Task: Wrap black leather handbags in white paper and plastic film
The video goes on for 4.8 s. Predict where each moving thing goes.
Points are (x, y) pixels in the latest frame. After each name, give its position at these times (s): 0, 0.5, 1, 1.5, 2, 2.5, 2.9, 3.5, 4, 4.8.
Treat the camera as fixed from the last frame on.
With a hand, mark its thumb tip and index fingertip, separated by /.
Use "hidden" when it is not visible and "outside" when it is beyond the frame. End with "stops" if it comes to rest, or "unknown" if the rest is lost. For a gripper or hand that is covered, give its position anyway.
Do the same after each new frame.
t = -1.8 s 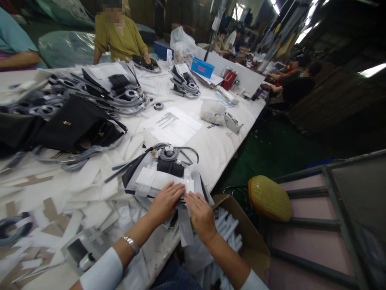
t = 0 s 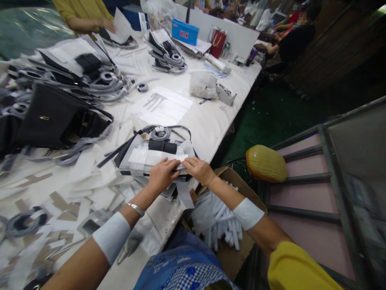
translucent plastic film strip: (185, 193) (186, 192) (187, 191) (186, 178) (182, 162) (184, 159) (184, 159) (183, 159) (183, 156) (181, 158)
left hand: (178, 170)/(181, 163) (177, 172)/(182, 162) (178, 175)/(183, 169) (177, 175)/(182, 171) (178, 175)/(178, 166) (179, 172)/(183, 164) (177, 173)/(183, 165) (178, 170)/(182, 162) (184, 171)/(182, 173) (185, 174)/(181, 178)
right hand: (184, 168)/(182, 164) (183, 166)/(182, 164) (193, 189)/(183, 180) (186, 173)/(181, 173) (181, 165)/(182, 164) (183, 163)/(185, 165) (183, 159)/(186, 162) (186, 159)/(187, 159) unknown

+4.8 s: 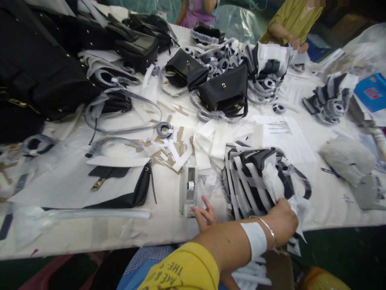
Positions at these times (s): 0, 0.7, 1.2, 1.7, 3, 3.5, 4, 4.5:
translucent plastic film strip: (297, 209) (298, 214) (312, 217) (318, 218) (315, 220) (324, 221) stops
piece of clear tape: hidden hidden (312, 258) (306, 214) (283, 201) (285, 201) stops
left hand: (287, 226)/(282, 226) (292, 226)/(287, 221) (286, 217)/(293, 213) (284, 215)/(292, 212) (283, 214)/(293, 211) (279, 213)/(290, 209) (280, 213)/(288, 213) (281, 214)/(288, 214)

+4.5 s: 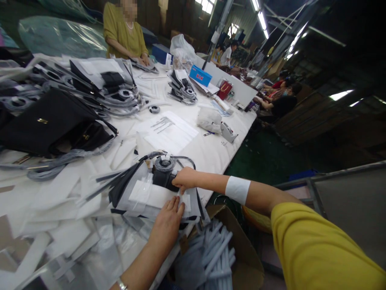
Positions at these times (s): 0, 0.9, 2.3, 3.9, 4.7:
left hand: (175, 214)/(183, 204) (173, 216)/(184, 205) (176, 214)/(185, 204) (158, 202)/(165, 185) (176, 204)/(183, 194)
right hand: (180, 193)/(181, 187) (180, 199)/(180, 182) (184, 177)/(186, 176) unknown

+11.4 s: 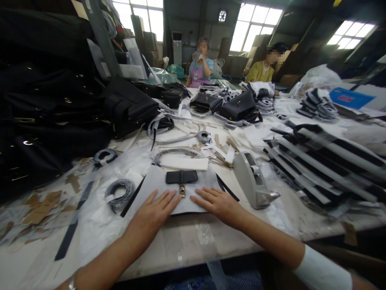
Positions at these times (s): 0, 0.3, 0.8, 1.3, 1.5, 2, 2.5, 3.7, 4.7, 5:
black handbag with white paper cover: (182, 188) (181, 187) (181, 184) (181, 182) (181, 181) stops
white rectangular foam pad: (184, 164) (184, 164) (184, 164) (184, 164) (184, 164) (184, 164) (184, 164) (184, 164) (180, 156) (183, 156)
left hand: (166, 208)/(181, 198) (157, 207)/(175, 196) (158, 205)/(177, 198) (172, 206)/(186, 198) (174, 207)/(187, 197) (167, 198)/(183, 192) (168, 200)/(184, 194) (173, 190)/(180, 183) (174, 202)/(184, 190) (174, 201)/(184, 190)
right hand: (206, 204)/(193, 198) (202, 209)/(192, 191) (201, 201)/(190, 197) (202, 200)/(191, 191) (203, 204)/(193, 196) (200, 198)/(191, 191) (200, 199)/(190, 192) (186, 193)/(182, 174) (192, 161)/(182, 152) (191, 159)/(181, 154)

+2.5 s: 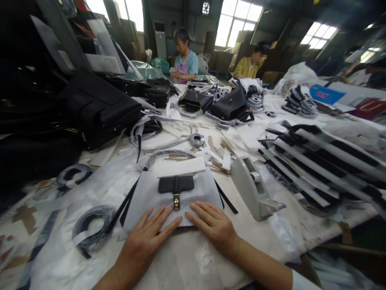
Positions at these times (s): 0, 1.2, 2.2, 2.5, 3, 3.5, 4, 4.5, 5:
white rectangular foam pad: (179, 167) (179, 167) (174, 170) (177, 168) (173, 208) (174, 208) (173, 208) (175, 212) (178, 213)
left hand: (160, 231)/(180, 221) (166, 218)/(175, 206) (168, 230)/(179, 215) (168, 230)/(179, 215) (169, 232)/(179, 215) (169, 232)/(177, 217) (169, 233)/(175, 220) (165, 243)/(171, 226) (182, 222)/(189, 202)
right hand: (199, 224)/(187, 216) (182, 218)/(176, 194) (186, 174)/(174, 164) (184, 171)/(173, 166) (182, 216)/(172, 207) (182, 225)/(173, 211) (177, 222)/(171, 204) (180, 227)/(172, 208) (184, 222)/(176, 206)

